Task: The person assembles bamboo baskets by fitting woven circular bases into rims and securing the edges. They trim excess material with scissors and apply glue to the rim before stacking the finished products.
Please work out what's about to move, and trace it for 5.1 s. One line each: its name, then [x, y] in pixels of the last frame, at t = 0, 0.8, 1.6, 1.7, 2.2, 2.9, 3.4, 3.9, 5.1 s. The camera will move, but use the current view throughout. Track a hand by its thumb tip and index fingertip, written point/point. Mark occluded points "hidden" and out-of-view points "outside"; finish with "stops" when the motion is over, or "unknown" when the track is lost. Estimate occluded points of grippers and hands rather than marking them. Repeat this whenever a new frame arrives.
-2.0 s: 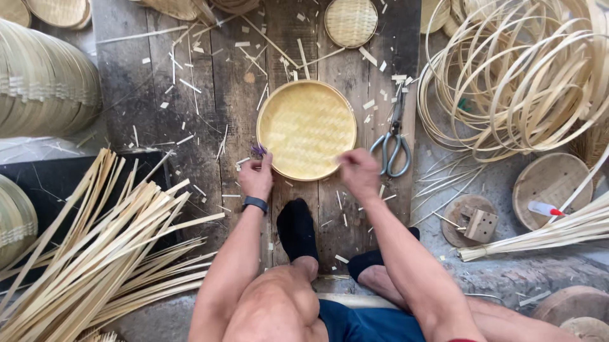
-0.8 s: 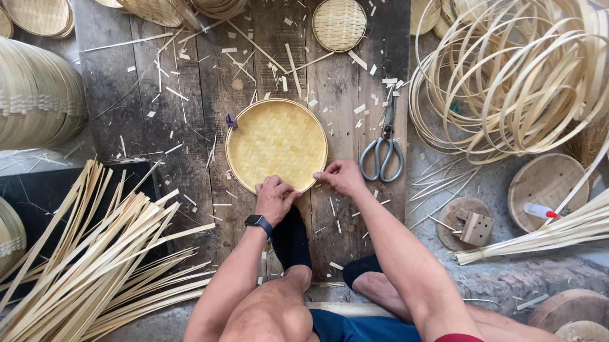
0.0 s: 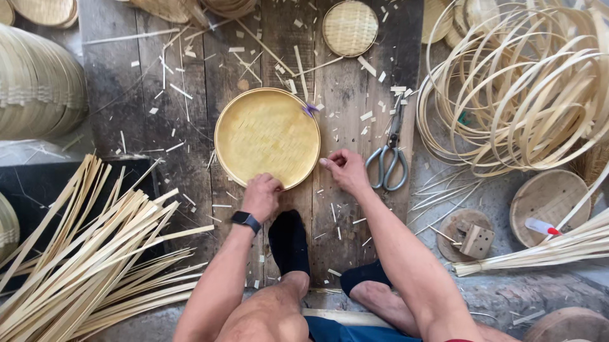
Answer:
round woven bamboo tray with rim: [267, 139] [279, 145] [280, 145] [279, 146] [286, 149] [291, 178] [297, 147] [297, 147] outside
purple clip: [310, 110] hidden [335, 163] [334, 165] [352, 156] [338, 171] [360, 168] hidden hidden
left hand: [281, 192]/[283, 189] [282, 195]/[284, 189] [301, 194]/[294, 192] [301, 194]/[295, 193] [278, 158]/[262, 134] [262, 161]/[259, 148] [243, 169]/[241, 153] [289, 203]/[283, 192] [277, 236]/[274, 231]
right hand: [323, 163]/[330, 162] [326, 180]/[322, 160] [318, 174]/[334, 174] [318, 174]/[334, 171] [330, 158]/[336, 149] [324, 162]/[324, 148] [347, 165]/[346, 158] [317, 197]/[320, 190] outside

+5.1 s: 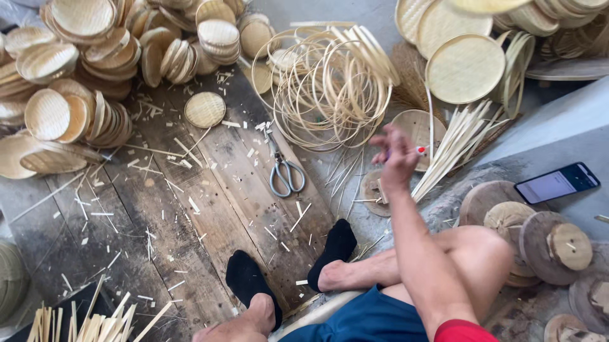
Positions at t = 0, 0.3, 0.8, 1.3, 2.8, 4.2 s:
round woven bamboo base: hidden hidden outside outside [133, 179] [197, 159]
left hand: [219, 306]/[214, 303] [206, 317]/[202, 314] outside outside [179, 236]/[183, 221] [205, 222]/[203, 216]
right hand: [396, 134]/[384, 132] [339, 227]/[335, 224] [368, 237]/[364, 234] [276, 160]/[275, 163] [316, 205]/[314, 211] [389, 79]/[391, 75]

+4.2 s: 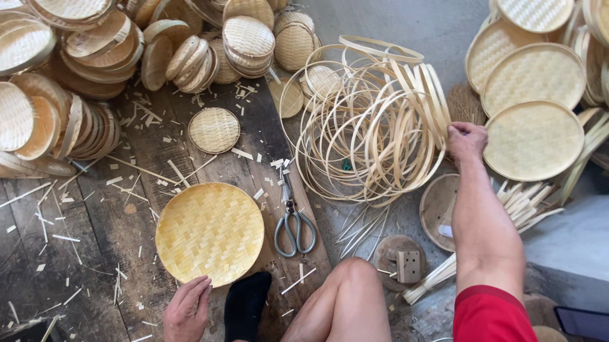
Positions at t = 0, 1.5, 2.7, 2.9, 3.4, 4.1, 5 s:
purple clip: hidden [275, 220] [257, 205] [229, 189] [206, 196] [204, 186] [204, 186]
round woven bamboo base: [209, 234] [184, 241] [182, 236] [180, 235] [184, 234] stops
bamboo rim hoop: [433, 106] [220, 245] [216, 241] [217, 241] [219, 241] [209, 231] [207, 231]
left hand: [209, 287]/[207, 279] [189, 214]/[187, 201] [193, 207]/[191, 204] [193, 209]/[194, 205] [192, 213]/[196, 206] [196, 221]/[187, 208] [206, 286]/[195, 287]
right hand: [453, 125]/[456, 120] [260, 216]/[266, 216] [245, 205]/[244, 198] [222, 195]/[215, 185] [209, 199]/[204, 191] [245, 280]/[238, 262] [240, 272]/[243, 266]

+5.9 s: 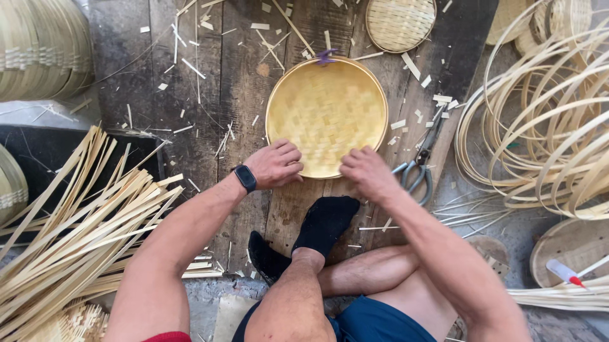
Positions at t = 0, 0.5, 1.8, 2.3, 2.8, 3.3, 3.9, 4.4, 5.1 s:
purple clip: [324, 58] [315, 60] [291, 89] [292, 93] [288, 93] [283, 99] [286, 94] [285, 92] [290, 100]
round woven bamboo base: [326, 117] [333, 117] [339, 120] [340, 123] [335, 124] [333, 124] [337, 118] [340, 118] [343, 125]
bamboo rim hoop: [326, 117] [333, 117] [339, 120] [340, 123] [335, 124] [333, 124] [337, 118] [340, 118] [343, 125]
left hand: [301, 176]/[296, 165] [300, 169]/[295, 162] [322, 183]/[310, 174] [326, 183]/[311, 175] [325, 183]/[311, 175] [327, 182]/[314, 175] [328, 180]/[318, 174] [329, 180]/[316, 175] [317, 180]/[307, 170]
right hand: [354, 178]/[345, 173] [334, 179]/[339, 176] [324, 92]/[339, 74] [334, 71]/[349, 69] [386, 92]/[394, 94] [390, 118]/[399, 123] [348, 181]/[345, 176] [347, 182]/[358, 167] [330, 164]/[331, 146]

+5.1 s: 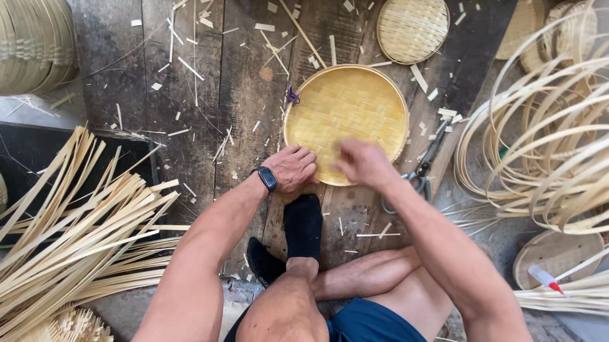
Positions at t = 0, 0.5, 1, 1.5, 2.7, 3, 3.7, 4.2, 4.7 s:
purple clip: [292, 96] [305, 84] [297, 88] [293, 86] [281, 112] [280, 112] [278, 112] [277, 114] [288, 109]
left hand: [317, 181]/[307, 170] [319, 181]/[308, 170] [313, 174]/[308, 165] [314, 173]/[306, 166] [311, 171]/[312, 167] [313, 170]/[311, 168] [327, 177]/[324, 174] [326, 176]/[322, 172] [305, 151]/[293, 155]
right hand: [332, 167]/[334, 148] [307, 90]/[310, 83] [329, 166]/[331, 154] [334, 181]/[333, 178] [330, 178]/[333, 171] [333, 177]/[334, 174] [353, 182]/[346, 176] [342, 177]/[353, 171] [336, 183]/[351, 173]

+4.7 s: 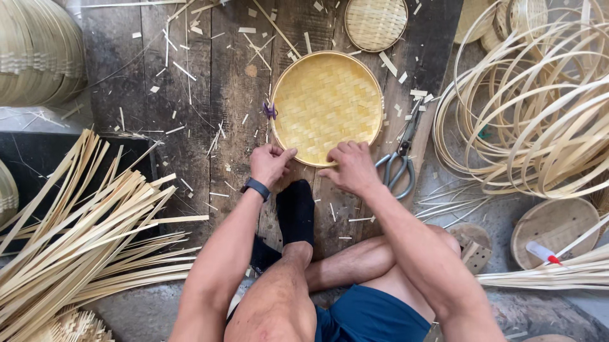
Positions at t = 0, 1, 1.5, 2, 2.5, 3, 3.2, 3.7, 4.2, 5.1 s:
purple clip: [270, 110] [260, 157] [228, 103] [234, 106] [240, 90] [272, 52] [273, 57] [326, 65] [356, 92] [355, 107]
round woven bamboo base: [326, 108] [331, 173] [287, 100] [291, 102] [299, 101] [295, 107] [296, 109] [299, 115] [303, 114] [302, 119]
bamboo rim hoop: [326, 108] [331, 181] [287, 100] [291, 102] [299, 101] [295, 107] [296, 109] [299, 115] [303, 114] [302, 119]
left hand: [291, 147]/[280, 153] [315, 184]/[307, 179] [292, 167]/[289, 160] [310, 156]/[300, 154] [300, 155]/[297, 152] [308, 164]/[305, 162] [313, 163]/[306, 162] [318, 169]/[314, 164] [305, 171]/[303, 165] [330, 171]/[318, 169]
right hand: [321, 172]/[334, 162] [338, 187]/[355, 183] [354, 142]/[363, 139] [330, 132]/[341, 140] [339, 137]/[351, 145] [338, 145]/[350, 146] [337, 145]/[349, 144] [343, 140]/[354, 142] [348, 137]/[359, 138] [353, 119]/[360, 107]

